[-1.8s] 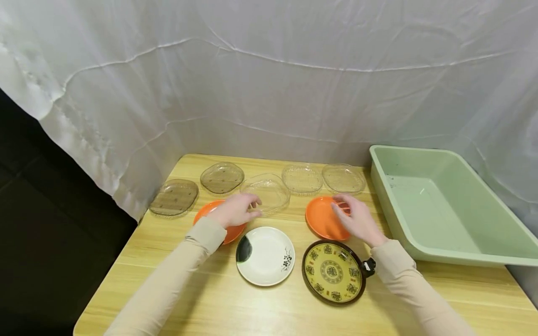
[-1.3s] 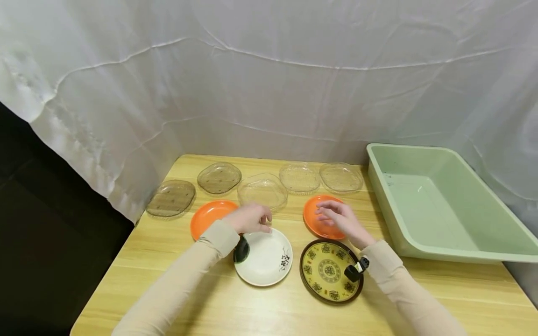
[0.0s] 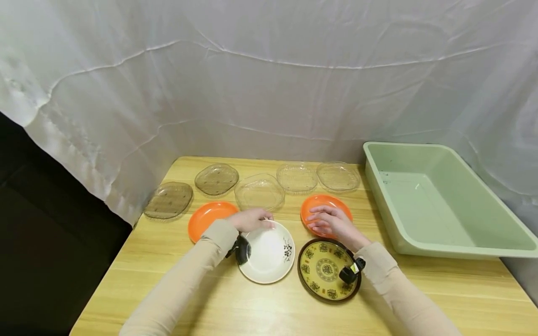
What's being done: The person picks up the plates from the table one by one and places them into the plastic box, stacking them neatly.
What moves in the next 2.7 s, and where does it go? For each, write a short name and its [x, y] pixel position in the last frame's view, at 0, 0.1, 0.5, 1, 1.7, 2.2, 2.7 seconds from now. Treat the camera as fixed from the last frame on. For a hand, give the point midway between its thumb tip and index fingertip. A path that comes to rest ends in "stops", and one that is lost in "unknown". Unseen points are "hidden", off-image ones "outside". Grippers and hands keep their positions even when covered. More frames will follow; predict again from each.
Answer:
white plate with dark ink design: [266, 252] [268, 250] [268, 238] [282, 221] [300, 208] [306, 206] [309, 206]
left hand: [274, 228] [274, 224] [270, 210] [273, 199] [281, 191] [286, 190] [291, 190]
right hand: [314, 213] [314, 212] [314, 212] [318, 207] [320, 199] [323, 198] [329, 198]

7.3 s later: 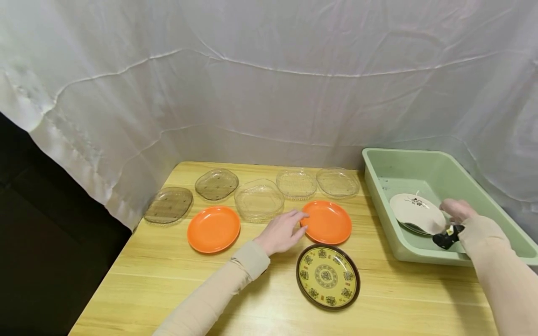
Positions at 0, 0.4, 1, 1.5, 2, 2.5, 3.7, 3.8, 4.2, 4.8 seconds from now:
yellow patterned plate with brown rim: [328, 277] [328, 277] [328, 277] [328, 277] [328, 278] [328, 278] [295, 259] [293, 258] [285, 248] [285, 224]
left hand: [310, 221] [311, 223] [311, 236] [310, 244] [314, 253] [310, 259] [285, 240] [282, 237] [278, 224] [272, 209]

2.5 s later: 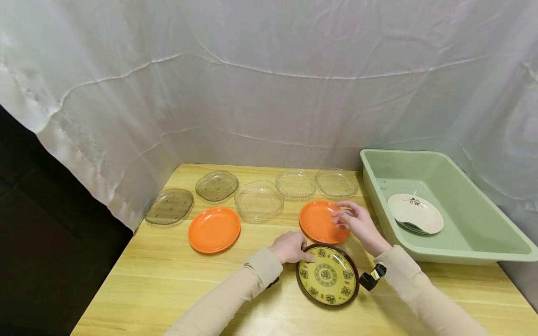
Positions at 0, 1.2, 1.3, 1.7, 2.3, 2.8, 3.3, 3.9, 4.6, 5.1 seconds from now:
yellow patterned plate with brown rim: [327, 276] [295, 258] [292, 257] [285, 247] [285, 224] [291, 212] [298, 210] [306, 210] [310, 210] [318, 207]
left hand: [310, 258] [284, 239] [282, 236] [277, 224] [272, 209] [276, 202] [280, 199] [287, 199] [294, 200] [293, 196]
right hand: [338, 210] [330, 216] [331, 216] [332, 216] [332, 211] [329, 208] [325, 203] [324, 203] [330, 205] [338, 204]

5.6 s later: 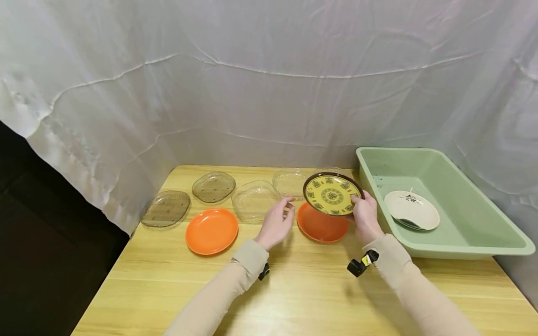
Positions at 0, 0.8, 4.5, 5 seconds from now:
yellow patterned plate with brown rim: [334, 194] [385, 176] hidden [413, 210]
left hand: [296, 203] [330, 206] [406, 244] [407, 242]
right hand: [354, 191] [404, 175] unknown

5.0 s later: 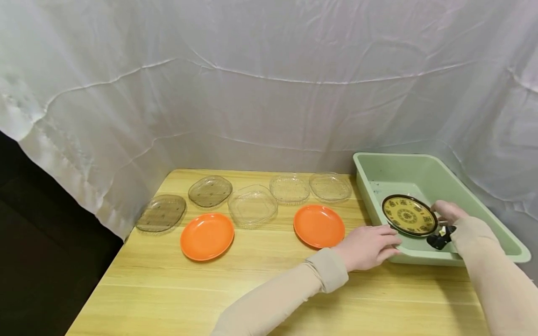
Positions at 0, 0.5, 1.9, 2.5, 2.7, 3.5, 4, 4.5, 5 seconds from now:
orange plate: [319, 227] [319, 227] [320, 226] [317, 227] [314, 230] [298, 242] [292, 241] [293, 228] [297, 218]
left hand: [403, 248] [357, 215] [301, 213] [299, 223] [295, 225] [284, 223] [281, 217] [278, 208] [280, 202]

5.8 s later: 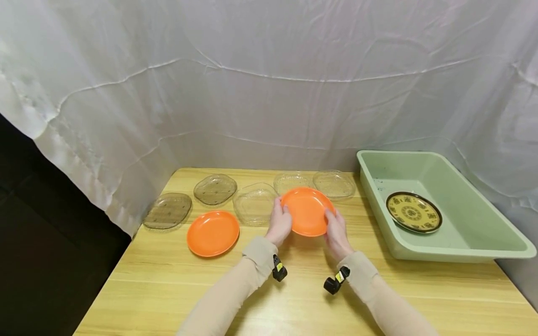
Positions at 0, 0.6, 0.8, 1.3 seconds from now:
orange plate: [308, 212] [313, 214] [313, 215] [321, 213]
right hand: [327, 207] [332, 211] [333, 211] [342, 209]

